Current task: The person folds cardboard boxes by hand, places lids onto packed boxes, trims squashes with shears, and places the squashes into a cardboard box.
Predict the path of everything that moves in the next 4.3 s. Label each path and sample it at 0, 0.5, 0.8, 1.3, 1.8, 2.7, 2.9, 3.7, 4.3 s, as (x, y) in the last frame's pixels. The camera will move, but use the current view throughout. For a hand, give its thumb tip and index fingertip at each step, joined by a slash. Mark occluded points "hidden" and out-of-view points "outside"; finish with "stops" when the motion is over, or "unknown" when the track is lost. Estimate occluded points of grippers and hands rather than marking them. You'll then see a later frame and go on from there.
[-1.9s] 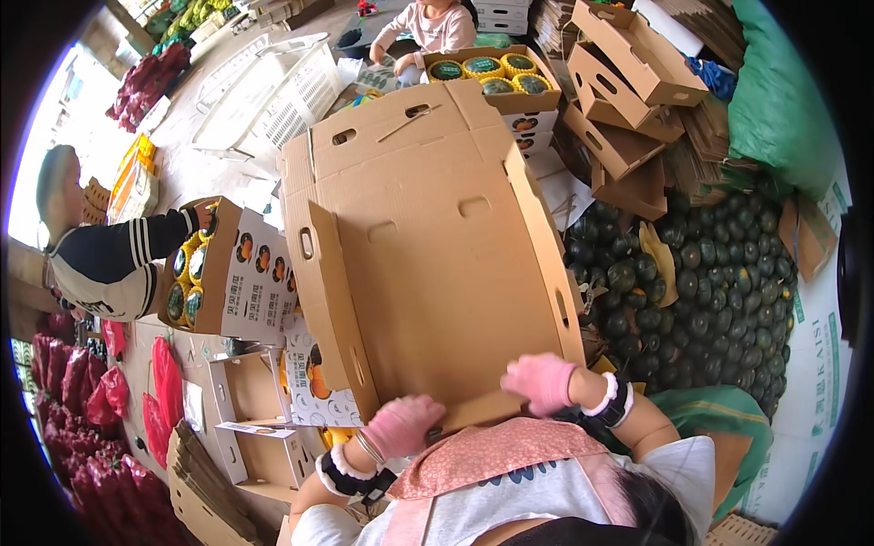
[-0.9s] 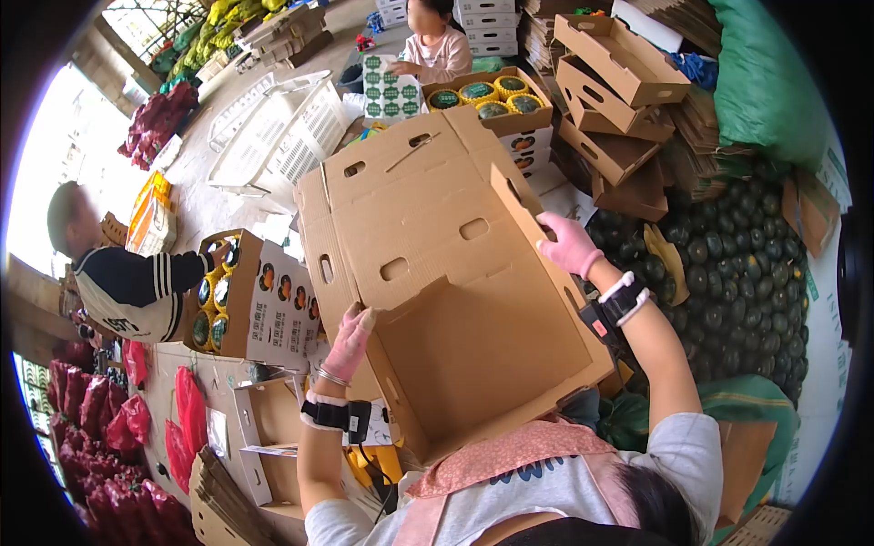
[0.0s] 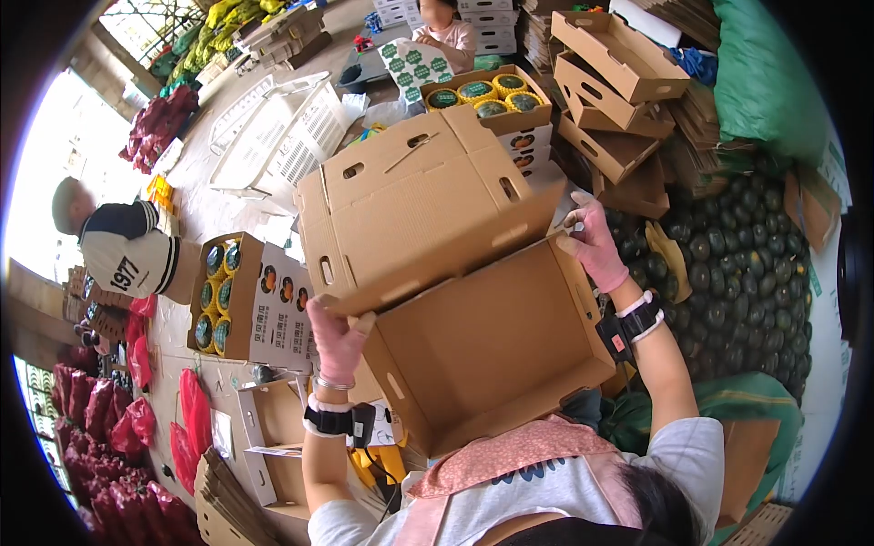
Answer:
brown cardboard tray box: (481, 341) (486, 348) (488, 348) (493, 341) (513, 268) (638, 37) stops
brown cardboard tray box: (417, 212) (417, 212) (417, 212) (417, 212) (387, 224) (426, 243) stops
left hand: (370, 315)/(351, 297) (415, 356)/(400, 304) (418, 325)/(408, 292) (418, 306)/(415, 284) (369, 363)/(346, 348) (373, 364)/(339, 354) (364, 360)/(342, 353) (342, 351)/(344, 356) (308, 364)/(314, 352)
right hand: (565, 239)/(561, 226) (554, 291)/(530, 240) (528, 270)/(514, 244) (519, 266)/(506, 241) (628, 321)/(620, 302) (553, 281)/(572, 263) (553, 277)/(564, 260) (552, 268)/(554, 253) (583, 251)/(567, 233)

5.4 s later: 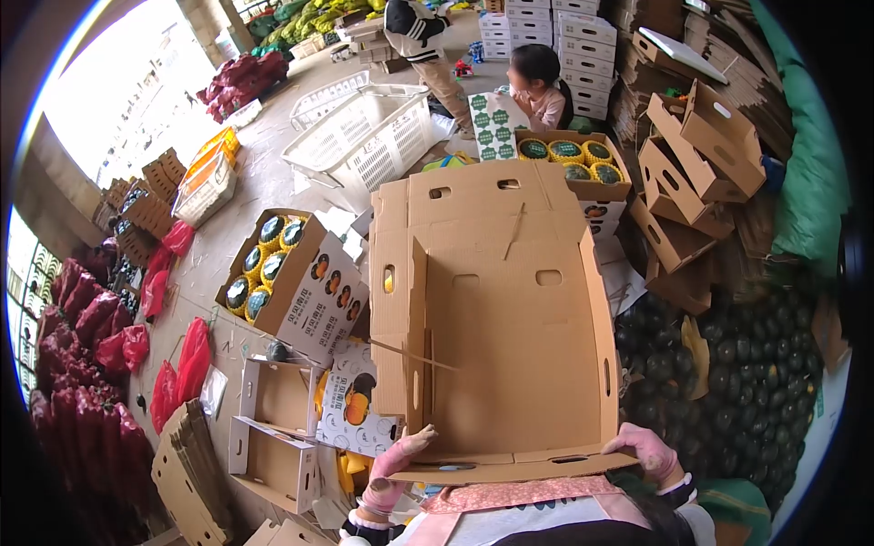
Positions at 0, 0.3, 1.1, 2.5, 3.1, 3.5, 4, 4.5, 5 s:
brown cardboard tray box: (508, 355) (504, 331) (503, 377) (505, 396) (518, 402) (510, 402) (520, 405) (514, 400) (510, 379)
left hand: (377, 474)/(424, 439) (432, 413)/(419, 394) (447, 434)/(460, 399) (411, 334)/(413, 325) (406, 346)/(429, 331) (440, 388)/(451, 336) (461, 350)/(455, 325) (431, 348)/(425, 308) (385, 391)/(389, 366)
right hand: (646, 457)/(606, 446) (600, 399)/(609, 398) (554, 467)/(543, 455) (588, 325)/(584, 319) (639, 295)/(607, 311) (580, 355)/(568, 303) (552, 318)/(555, 313) (584, 443)/(573, 399) (572, 473)/(576, 469)

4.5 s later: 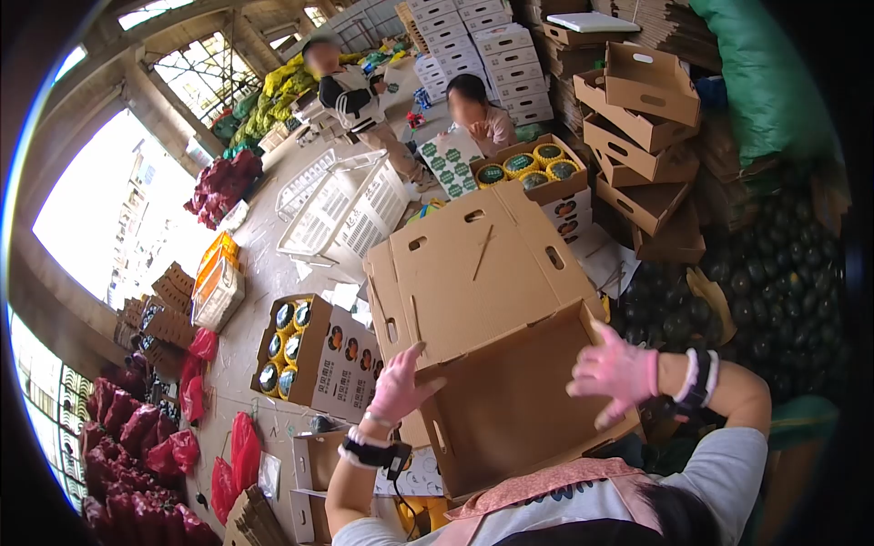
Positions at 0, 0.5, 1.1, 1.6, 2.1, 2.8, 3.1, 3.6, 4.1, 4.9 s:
brown cardboard tray box: (522, 403) (520, 387) (827, 312) (772, 491) (772, 491) hidden hidden hidden hidden hidden
brown cardboard tray box: (471, 280) (471, 280) (480, 314) (486, 317) (495, 313) (501, 312) (501, 299) (488, 304) (503, 303) (522, 331)
left hand: (435, 378)/(420, 346) (414, 429)/(412, 407) (419, 409)/(399, 399) (412, 398)/(392, 393) (395, 397)/(398, 393) (379, 404)/(388, 395) (348, 394)/(347, 377) (309, 390)/(320, 371) (328, 413)/(339, 406) (488, 444)/(471, 421)
right hand: (599, 422)/(574, 385) (601, 455)/(603, 450) (783, 391)/(791, 386) (655, 330)/(681, 305) (588, 307)/(601, 298) (615, 304)/(606, 296) (636, 292)/(617, 276) (626, 243)/(624, 233) (606, 198)/(585, 192) (562, 431)/(556, 394)

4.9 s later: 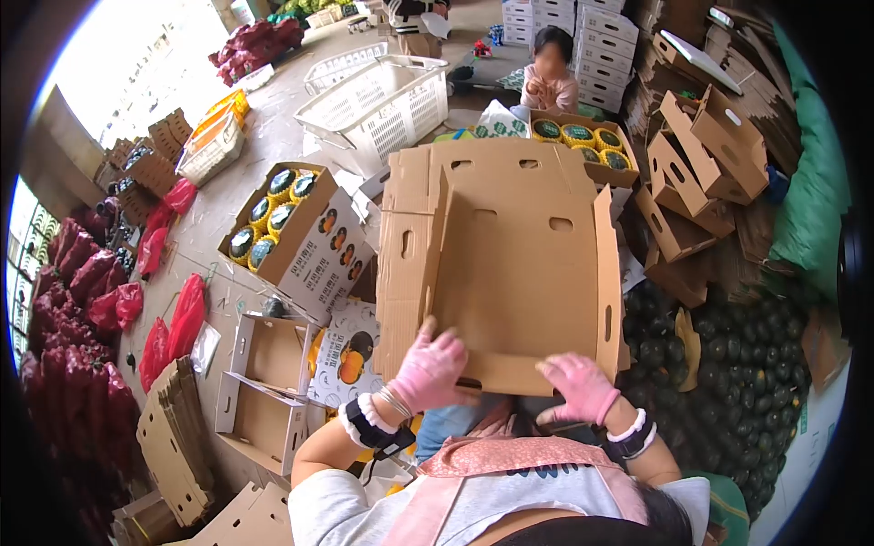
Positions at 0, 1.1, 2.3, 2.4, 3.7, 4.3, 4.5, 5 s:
brown cardboard tray box: (519, 287) (515, 349) (510, 367) (507, 363) (552, 326) (549, 320) (547, 321) (592, 286)
white printed box lid: (259, 426) (259, 426) (259, 426) (259, 426) (252, 420) (231, 422) (216, 391) (275, 284)
left hand: (468, 389)/(459, 357) (422, 272)/(442, 279) (457, 326)/(468, 284) (457, 317)/(466, 283) (315, 425)/(304, 421) (192, 425)/(193, 428) (174, 454)/(175, 448) (229, 379)/(236, 354)
right hand: (545, 401)/(552, 362) (606, 292)/(604, 287) (562, 328)/(559, 285) (558, 317)/(558, 286) (588, 276)/(574, 243) (582, 271)/(576, 243) (582, 269)/(576, 244) (446, 204)/(440, 170)

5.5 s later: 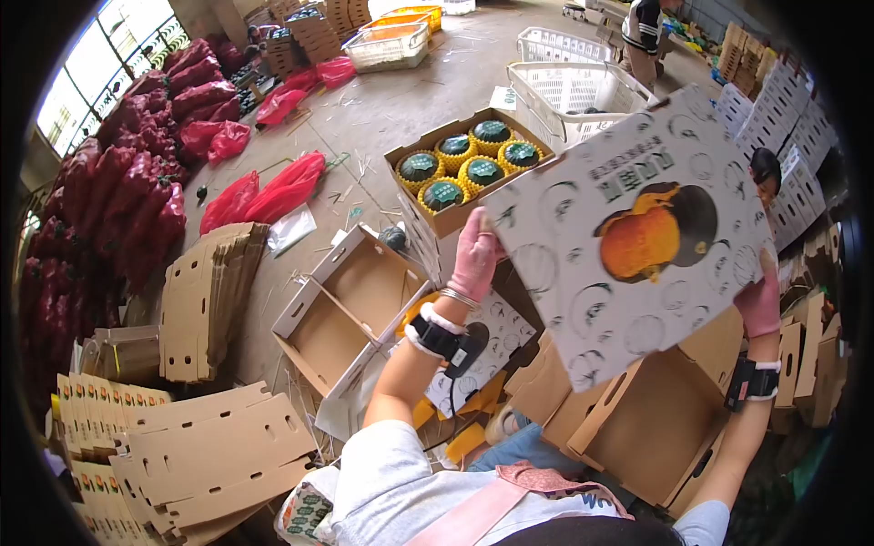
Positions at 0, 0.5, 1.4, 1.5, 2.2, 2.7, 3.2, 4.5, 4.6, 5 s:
white printed box lid: (635, 232) (755, 153) (477, 125) (473, 130) (472, 138) (462, 149) (460, 147) (459, 158) stops
white printed box lid: (485, 348) (485, 348) (485, 348) (485, 348) (485, 348) (485, 348) (485, 348) (485, 348) (485, 348) (462, 344)
left hand: (491, 224)/(499, 207) (446, 169)/(418, 154) (375, 113)/(381, 125) (379, 117)/(392, 128) (388, 119)/(387, 142) (382, 127)/(400, 141) (384, 130)/(401, 136) (500, 229)/(516, 229) (474, 297)/(494, 298) (423, 376)/(431, 382)
right hand: (767, 254)/(744, 232) (812, 272)/(797, 261) (573, 129)/(556, 140) (563, 127)/(548, 141) (557, 125)/(549, 157) (539, 139)/(531, 158) (539, 137)/(547, 158) (727, 230)/(714, 213) (793, 336)/(792, 313) (719, 494)/(716, 491)

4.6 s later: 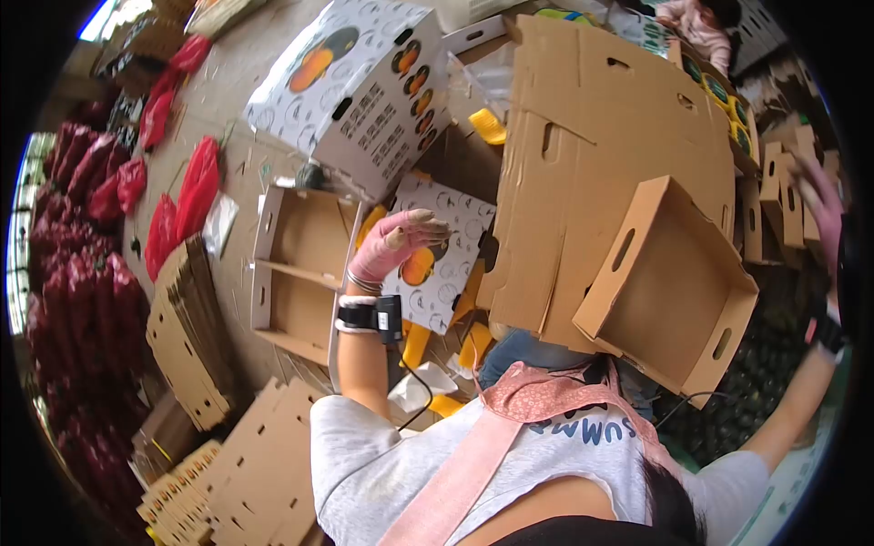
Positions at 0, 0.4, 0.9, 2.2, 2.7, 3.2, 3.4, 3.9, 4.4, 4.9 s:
brown cardboard tray box: (669, 289) (669, 289) (669, 289) (669, 289) (667, 305) (697, 316) (764, 445) outside hidden hidden
flat brown cardboard box blank: (608, 164) (608, 164) (608, 164) (608, 164) (608, 164) (608, 164) (608, 164) (625, 215) (626, 211) (629, 225)
white printed box lid: (440, 259) (423, 253) (424, 233) (320, 69) (328, 33) (633, 88) stops
left hand: (393, 223)/(421, 209) (401, 301)/(413, 302) (407, 257)/(404, 260) (196, 117)/(225, 104) (231, 97)/(251, 91) (509, 211)/(498, 191) (549, 222)/(539, 198) (533, 220)/(519, 190) (544, 220)/(534, 210) (528, 220)/(522, 207)
right hand: (807, 192)/(800, 162) (749, 349)/(744, 343) (763, 343)/(762, 332) (740, 404)/(739, 399) (724, 371)/(727, 351) (693, 394)/(693, 388) (701, 484)/(705, 476) (719, 424)/(719, 419) (719, 267)/(721, 265) (732, 289)/(730, 284)

